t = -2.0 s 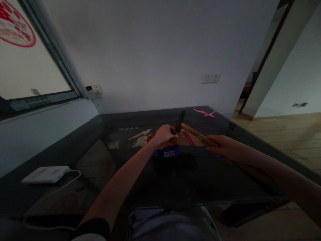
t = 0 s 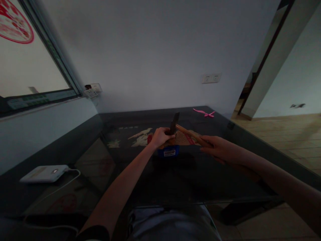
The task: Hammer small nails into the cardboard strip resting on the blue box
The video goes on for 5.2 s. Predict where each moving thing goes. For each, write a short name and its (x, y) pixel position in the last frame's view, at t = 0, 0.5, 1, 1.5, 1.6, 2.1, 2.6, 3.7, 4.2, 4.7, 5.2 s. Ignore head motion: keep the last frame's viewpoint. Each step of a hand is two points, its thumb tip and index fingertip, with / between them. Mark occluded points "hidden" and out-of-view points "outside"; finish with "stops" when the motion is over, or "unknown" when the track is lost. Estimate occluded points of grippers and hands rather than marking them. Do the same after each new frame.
wooden-handled hammer: (205, 143) (205, 141) (205, 144) (209, 141) (208, 142) (206, 146) (214, 140) (222, 154) (209, 161) (198, 148) (194, 144)
small blue box: (169, 151) (169, 151) (169, 151) (169, 151) (169, 151) (169, 151) (169, 151) (169, 150) (181, 138) (188, 135) (187, 135)
brown cardboard strip with red print and nails: (178, 139) (178, 139) (178, 139) (178, 139) (178, 139) (178, 139) (178, 139) (176, 138) (188, 127) (194, 124) (193, 124)
left hand: (174, 136)/(174, 134) (174, 137)/(173, 136) (174, 137)/(172, 136) (174, 137)/(173, 136) (174, 137)/(173, 136) (174, 137)/(173, 135) (171, 132)/(171, 129) (164, 153)/(162, 142) (179, 141)/(175, 131) (180, 137)/(177, 131) (179, 150)/(178, 140)
right hand: (200, 150)/(196, 146) (201, 150)/(196, 145) (201, 151)/(197, 147) (206, 150)/(203, 147) (206, 151)/(202, 148) (204, 152)/(199, 148) (213, 152)/(210, 145) (228, 165)/(224, 161) (213, 166)/(212, 160) (201, 151)/(201, 147) (198, 145)/(197, 142)

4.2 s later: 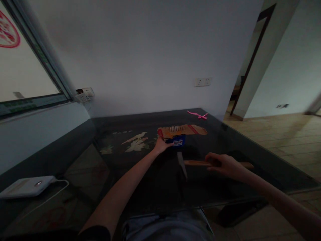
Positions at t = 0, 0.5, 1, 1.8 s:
wooden-handled hammer: (203, 163) (193, 151) (189, 147) (189, 147)
small blue box: (176, 141) (182, 138) stops
brown cardboard strip with red print and nails: (182, 131) (188, 127) stops
left hand: (174, 144)/(170, 134) (175, 140)/(172, 134) (174, 154)/(173, 143) (174, 155)/(173, 145)
right hand: (208, 168)/(206, 162) (196, 153)/(195, 150) (193, 148)/(191, 145) (191, 149)/(191, 146)

